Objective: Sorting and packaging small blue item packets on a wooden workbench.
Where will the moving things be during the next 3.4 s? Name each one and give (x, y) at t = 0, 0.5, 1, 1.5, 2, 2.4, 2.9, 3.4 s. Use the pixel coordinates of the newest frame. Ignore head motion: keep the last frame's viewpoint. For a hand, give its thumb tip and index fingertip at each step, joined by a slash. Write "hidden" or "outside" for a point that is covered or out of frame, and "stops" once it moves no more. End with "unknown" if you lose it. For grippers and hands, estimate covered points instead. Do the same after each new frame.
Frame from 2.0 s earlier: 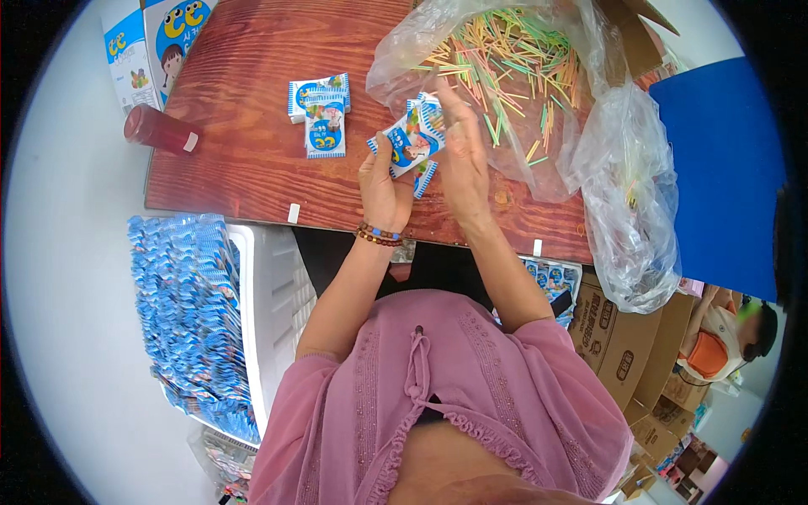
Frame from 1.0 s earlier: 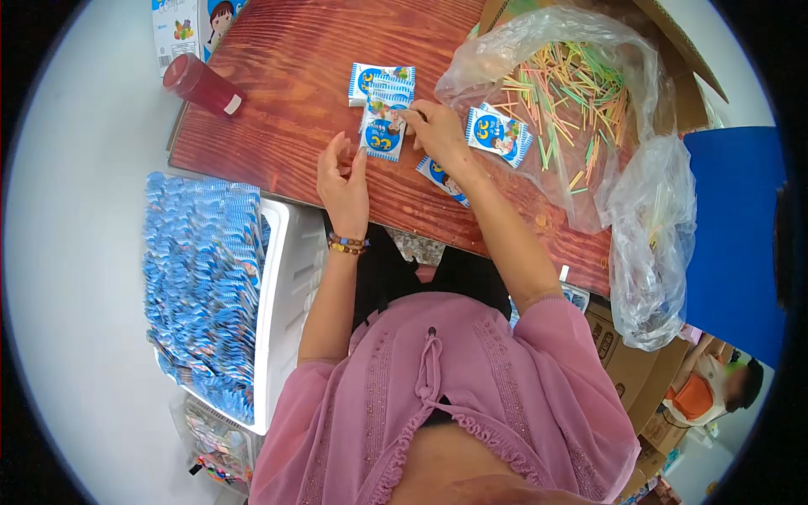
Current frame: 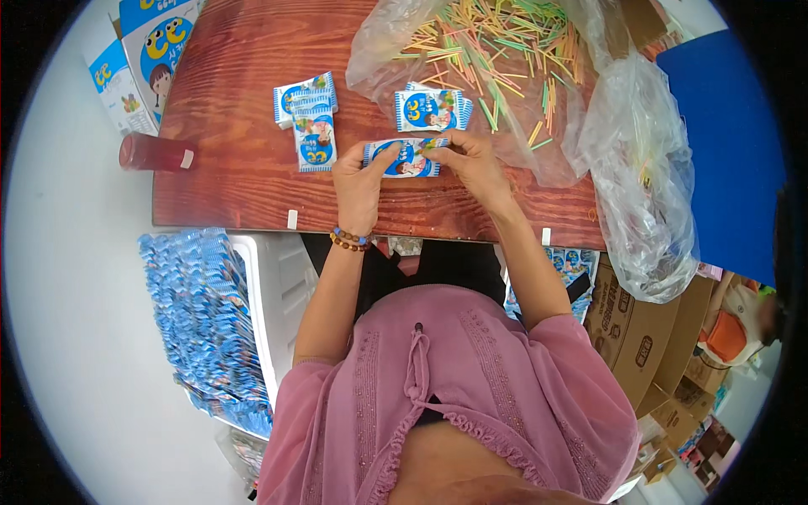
bunch of colorful candy straws: hidden hidden hidden hidden (557, 42) (548, 56) (540, 60) (530, 64)
left hand: (394, 147)/(394, 146) (375, 137)/(389, 141) (372, 148)/(389, 151) stops
right hand: (429, 151)/(427, 151) (518, 56)/(508, 66) (549, 37)/(559, 39) (552, 37)/(561, 41) (550, 38)/(549, 34) (540, 52)/(538, 48) (528, 58)/(528, 56) (524, 63)/(523, 63)

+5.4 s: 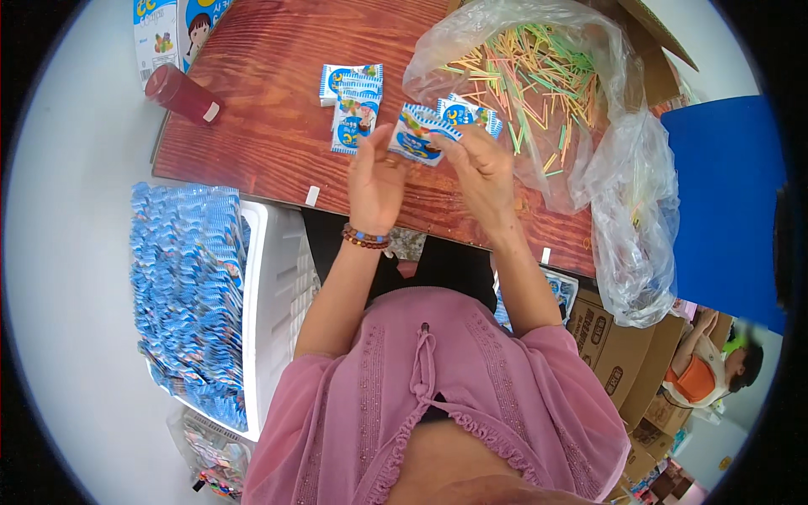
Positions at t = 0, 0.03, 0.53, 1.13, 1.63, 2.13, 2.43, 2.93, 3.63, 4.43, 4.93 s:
blue and white candy packet: (420, 136) (422, 138) (384, 144) (354, 131) stops
blue and white candy packet: (467, 116) (467, 116) (467, 116) (467, 116) (467, 116) (467, 120) (469, 111) (473, 105) (463, 139) (450, 153) (439, 199)
left hand: (363, 141)/(385, 126) (359, 142)/(377, 127) (387, 157)/(388, 150) (343, 143)/(319, 125) (360, 142)/(338, 121) (439, 126)/(431, 108) (450, 117)/(440, 110) (460, 104)/(445, 82) (437, 127)/(440, 126) (425, 142)/(434, 146) (417, 197)/(416, 201)
right hand: (437, 147)/(432, 141) (437, 147)/(433, 142) (397, 136)/(393, 142) (379, 123)/(385, 127) (483, 126)/(491, 113) (489, 103)/(490, 104) (488, 102)/(485, 103) (495, 102)/(491, 99) (486, 129)/(477, 128) (483, 160)/(478, 157) (574, 79)/(577, 83)

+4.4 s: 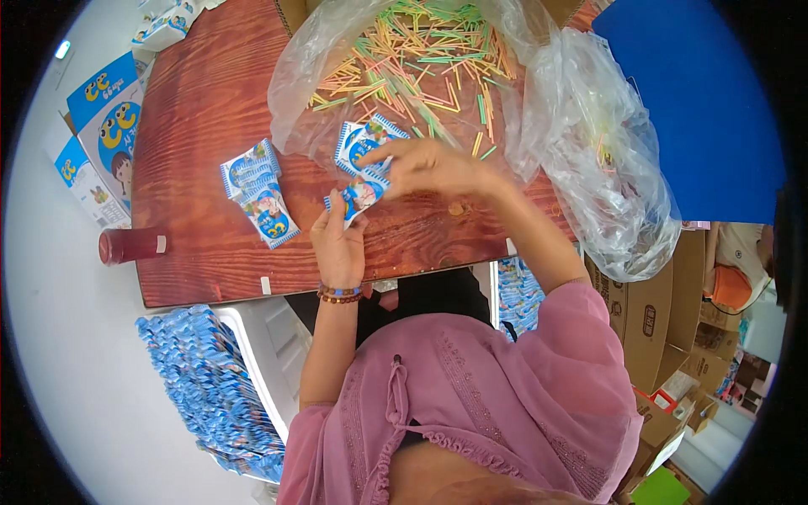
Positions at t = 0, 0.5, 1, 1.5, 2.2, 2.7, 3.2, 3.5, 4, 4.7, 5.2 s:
blue and white candy packet: (359, 197) (372, 242) (376, 243) (373, 238) (368, 236) (361, 233) (369, 180) (358, 194) (359, 199) (352, 204) (354, 207)
bunch of colorful candy straws: hidden hidden (480, 20) (493, 36) (462, 83) (448, 88) (420, 140) (396, 158) (393, 171) hidden hidden
left hand: (332, 197)/(344, 195) (351, 249)/(352, 253) (357, 250)/(355, 253) (355, 245)/(353, 249) (349, 241)/(349, 248) (340, 238)/(345, 240) (340, 188)/(358, 185) (331, 198)/(350, 195) (332, 199)/(351, 197) (327, 209)/(340, 203) (328, 210)/(341, 206)
right hand: (391, 189)/(388, 187) (479, 34)/(485, 36) (479, 37)/(486, 40) (482, 43)/(476, 48) (453, 83)/(452, 80) (439, 87)/(438, 84) (448, 110)/(438, 111) (423, 132)/(409, 133) (418, 146)/(402, 150) (455, 99)/(453, 95) (439, 98)/(443, 92)

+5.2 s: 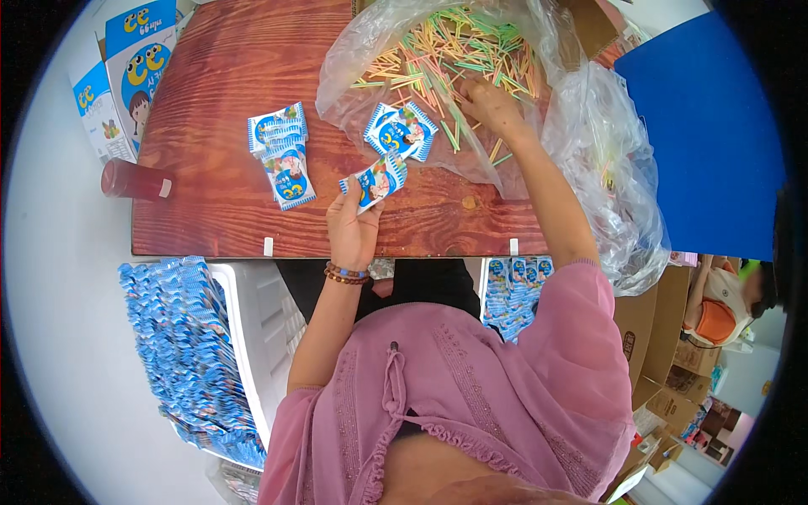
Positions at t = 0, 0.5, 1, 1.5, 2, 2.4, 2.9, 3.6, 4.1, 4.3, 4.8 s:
blue and white candy packet: (376, 182) (373, 181) (372, 182) (369, 178) (359, 186) (359, 178) (353, 177) (333, 181) (290, 184) stops
small bunch of yellow candy straws: hidden hidden hidden (424, 118) (375, 156) hidden hidden hidden hidden hidden hidden
left hand: (349, 181)/(363, 180) (348, 182)/(361, 178) (347, 182)/(360, 180) (343, 181)/(357, 179) (340, 181)/(356, 179) (333, 180)/(350, 171) (327, 184)/(342, 171) (327, 192)/(327, 171) (290, 203)/(272, 192) (299, 206)/(271, 190) (351, 188)/(335, 168)
right hand: (467, 101)/(471, 97) (474, 99)/(475, 99) (465, 107)/(472, 105) (426, 118)/(426, 121) (383, 164)/(377, 159) (389, 149)/(382, 145) (418, 135)/(406, 119) (347, 170)/(345, 169) (295, 171)/(314, 173) (309, 167)/(327, 165) (419, 117)/(419, 106)

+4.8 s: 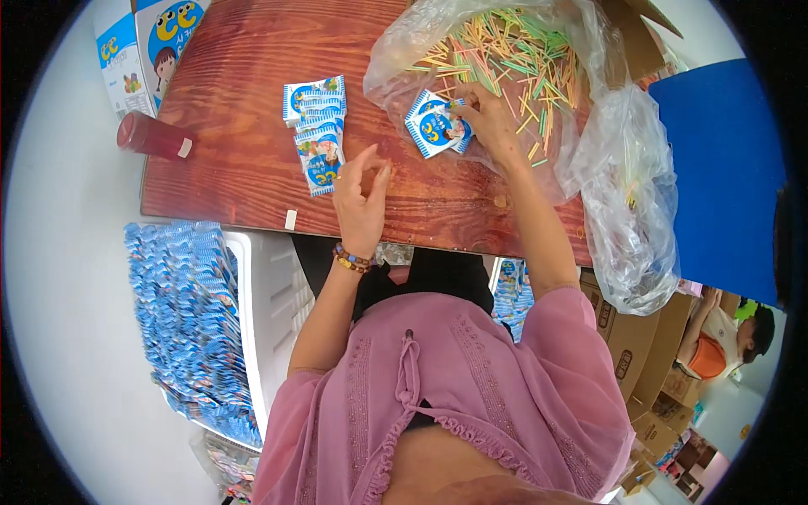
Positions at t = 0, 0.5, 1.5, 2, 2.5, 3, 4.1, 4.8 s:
blue and white candy packet: (437, 128) (436, 124) (429, 149) (419, 159) (426, 161) (405, 186) (399, 184) (394, 183)
left hand: (387, 170)/(373, 147) (416, 131)/(403, 126) (406, 145)/(408, 139) (398, 153)/(402, 147) (392, 153)/(403, 155) (377, 177)/(381, 180) stops
right hand: (460, 109)/(461, 98) (458, 112)/(451, 110) (442, 141)/(436, 139) (434, 149)/(428, 149) (438, 181)/(433, 167) (516, 82)/(512, 80) (527, 59)/(528, 53) (527, 71)/(528, 69)

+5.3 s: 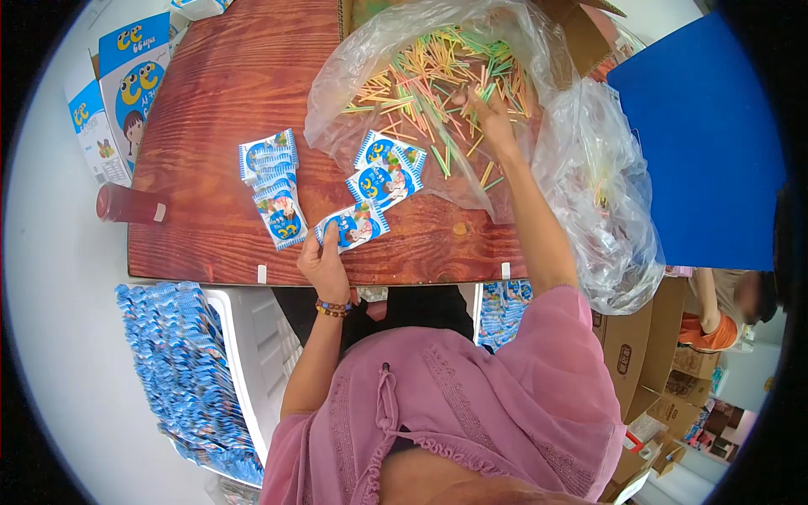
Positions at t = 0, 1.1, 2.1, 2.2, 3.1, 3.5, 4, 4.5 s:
blue and white candy packet: (352, 226) (366, 194) (355, 198) (353, 194) (285, 224) stops
blue and white candy packet: (384, 182) (384, 182) (384, 182) (384, 182) (384, 182) (384, 182) (382, 184) (366, 194)
bunch of colorful candy straws: (477, 100) (461, 131) (389, 171) hidden hidden hidden hidden hidden
left hand: (332, 226)/(337, 226) (350, 200)/(353, 197) (334, 196)/(349, 187) (331, 196)/(348, 187) (281, 240)/(279, 238) (275, 235)/(266, 232) (315, 214)/(304, 201) (355, 192)/(356, 186)
right hand: (469, 97)/(460, 99) (470, 119)/(456, 114) (387, 170)/(375, 152) (384, 169)/(364, 148) (293, 210)/(302, 208) (381, 162)/(385, 148) (401, 157)/(399, 153) (387, 190)/(383, 183)

